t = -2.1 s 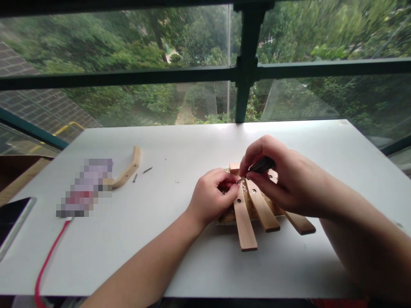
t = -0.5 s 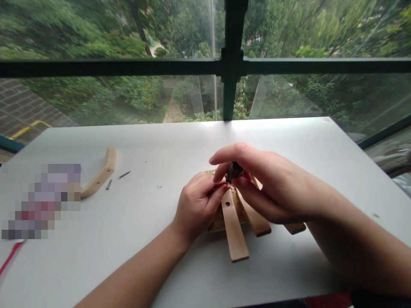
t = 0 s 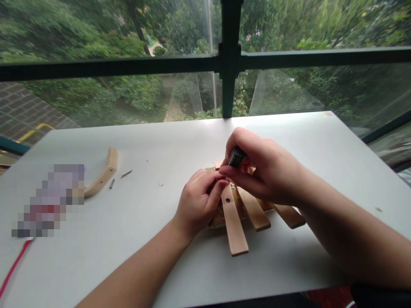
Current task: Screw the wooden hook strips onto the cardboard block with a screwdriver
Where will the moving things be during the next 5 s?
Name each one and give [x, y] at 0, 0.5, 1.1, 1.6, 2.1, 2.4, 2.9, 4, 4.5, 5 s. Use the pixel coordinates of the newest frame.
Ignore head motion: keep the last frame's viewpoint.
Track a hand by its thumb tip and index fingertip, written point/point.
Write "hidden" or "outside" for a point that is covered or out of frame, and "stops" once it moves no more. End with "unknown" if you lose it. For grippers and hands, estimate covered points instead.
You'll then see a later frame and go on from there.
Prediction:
small black screwdriver: [235, 159] [232, 161] [229, 160] [229, 159] [226, 163] [228, 161] stops
right hand: [225, 173]/[233, 164] [239, 174]/[222, 165] [226, 179]/[220, 161] [228, 172]/[222, 161] [231, 179]/[213, 161] [233, 173]/[221, 164] [225, 176]/[222, 162] [233, 181]/[212, 160] [230, 175]/[226, 164] [228, 182]/[218, 163]

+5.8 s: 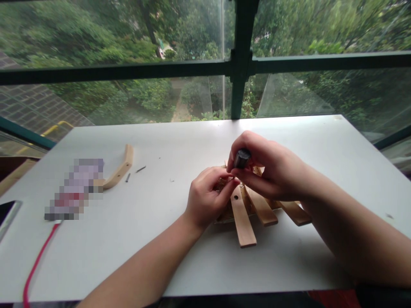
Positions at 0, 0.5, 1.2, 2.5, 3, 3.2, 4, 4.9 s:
right hand: [239, 176]/[235, 164] [245, 175]/[233, 163] [238, 177]/[230, 158] [243, 178]/[226, 163] [234, 176]/[239, 165] [238, 179]/[233, 162] [233, 178]/[233, 168] [231, 176]/[240, 165]

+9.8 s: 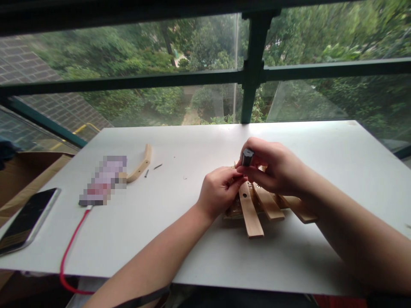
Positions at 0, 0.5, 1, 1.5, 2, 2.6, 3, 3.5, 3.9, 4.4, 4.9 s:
small black screwdriver: [247, 159] [248, 157] [253, 157] [254, 160] [256, 157] [251, 158] [251, 157] [251, 155] [252, 156] [254, 158] [249, 164]
right hand: [242, 171]/[248, 165] [256, 171]/[238, 150] [246, 169]/[256, 158] [260, 165]/[257, 163] [243, 168]/[264, 156] [243, 160]/[266, 152] [257, 158]/[263, 150] [252, 162]/[250, 143] unknown

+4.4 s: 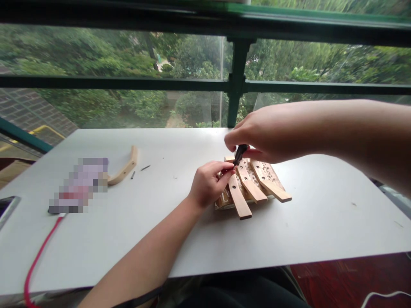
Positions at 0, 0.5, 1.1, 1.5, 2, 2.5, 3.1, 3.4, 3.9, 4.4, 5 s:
small black screwdriver: [240, 153] [236, 158] [237, 157] [237, 156] [245, 155] [238, 162] [241, 157] [238, 163] [241, 156] stops
right hand: [243, 156]/[239, 148] [231, 154]/[245, 143] unknown

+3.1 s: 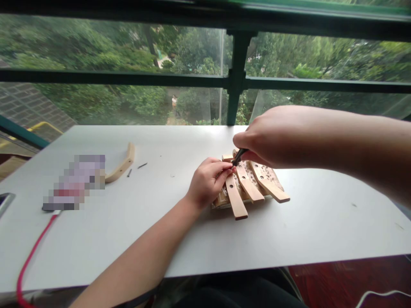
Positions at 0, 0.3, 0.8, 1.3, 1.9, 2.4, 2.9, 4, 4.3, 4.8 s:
right hand: [250, 156]/[255, 151] [232, 157]/[256, 151] [248, 156]/[247, 150] [247, 157]/[239, 149] [245, 158]/[242, 150] [237, 157]/[247, 147] [231, 155]/[254, 151] [232, 154]/[254, 149] [248, 155]/[248, 151] [240, 159]/[242, 151]

